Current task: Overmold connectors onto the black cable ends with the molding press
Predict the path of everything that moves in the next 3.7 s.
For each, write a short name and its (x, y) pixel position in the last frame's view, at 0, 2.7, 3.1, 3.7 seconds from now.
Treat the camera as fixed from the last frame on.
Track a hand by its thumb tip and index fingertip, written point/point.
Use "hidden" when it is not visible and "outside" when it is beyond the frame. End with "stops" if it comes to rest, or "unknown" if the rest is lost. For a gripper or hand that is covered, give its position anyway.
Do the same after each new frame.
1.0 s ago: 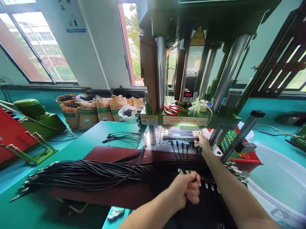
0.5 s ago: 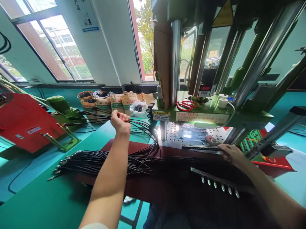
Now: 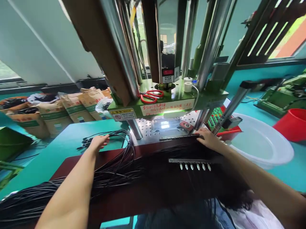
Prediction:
bunch of black cables: (197, 183) (174, 135) stops
left hand: (113, 134)/(111, 136) (158, 124)/(159, 123) (161, 123)/(162, 121) (168, 121)/(168, 122)
right hand: (199, 140)/(195, 139) (176, 116)/(173, 116) (170, 118)/(171, 116) (170, 120)/(168, 120)

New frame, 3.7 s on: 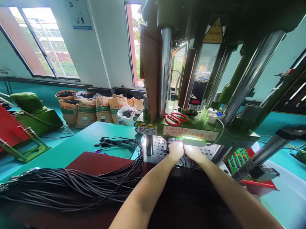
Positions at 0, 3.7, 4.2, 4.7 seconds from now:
right hand: (183, 145)/(182, 144) outside outside outside

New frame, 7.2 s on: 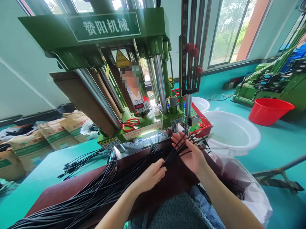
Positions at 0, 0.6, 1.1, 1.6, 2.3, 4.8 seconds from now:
bunch of black cables: (168, 159) (197, 142) (208, 149) (203, 149) (198, 176) hidden
left hand: (166, 168)/(164, 172) (201, 146)/(200, 153) (209, 146)/(208, 156) (211, 153)/(206, 157) (202, 164)/(207, 171) unknown
right hand: (186, 142)/(181, 135) (203, 141)/(194, 134) (208, 141)/(194, 135) (216, 137)/(208, 128) (196, 164)/(183, 157) (186, 156)/(182, 151)

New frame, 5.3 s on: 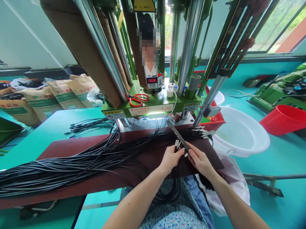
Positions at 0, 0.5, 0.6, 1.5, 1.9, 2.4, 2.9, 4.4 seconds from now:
slotted metal connector holder bar: (179, 137) (181, 136) (180, 136) (177, 142) (175, 142) (176, 142) (174, 144) (173, 147)
bunch of black cables: (175, 167) (173, 167) (173, 167) (170, 170) (170, 170) (168, 169) (171, 172) (169, 173)
left hand: (186, 147)/(182, 153) (181, 145)/(178, 149) (182, 146)/(179, 149) (174, 144)/(172, 148) (174, 146)/(172, 150) (160, 140)/(166, 145) (171, 144)/(169, 153) (166, 145)/(160, 157)
right hand: (189, 149)/(185, 142) (192, 148)/(186, 143) (191, 148)/(186, 143) (189, 151)/(184, 146) (188, 152)/(183, 147) (188, 151)/(183, 146) (188, 153)/(183, 148) (189, 154)/(182, 150)

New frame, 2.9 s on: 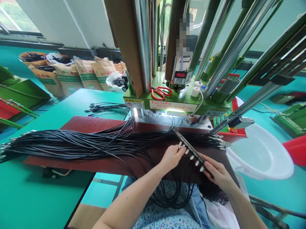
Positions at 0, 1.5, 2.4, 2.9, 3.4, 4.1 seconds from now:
slotted metal connector holder bar: (191, 148) (188, 150) (187, 155) (187, 150) stops
bunch of black cables: (180, 175) (175, 173) (183, 190) (189, 173) stops
left hand: (186, 147)/(181, 156) (182, 148)/(173, 158) (172, 165)/(165, 169) (159, 128)/(155, 133) (160, 124)/(158, 128) (160, 124)/(158, 128)
right hand: (204, 162)/(198, 154) (204, 163)/(195, 155) (201, 158)/(199, 156) (196, 135)/(194, 135) (193, 130)/(191, 128) (193, 132)/(189, 128)

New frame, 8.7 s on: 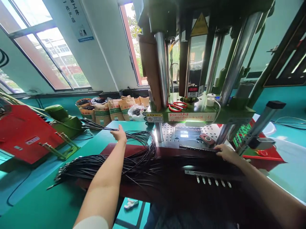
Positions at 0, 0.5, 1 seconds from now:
slotted metal connector holder bar: (207, 174) (208, 174) (204, 166)
bunch of black cables: (212, 200) (212, 200) (208, 193)
right hand: (217, 152)/(215, 150) (234, 179)/(222, 173) (230, 162)/(224, 161)

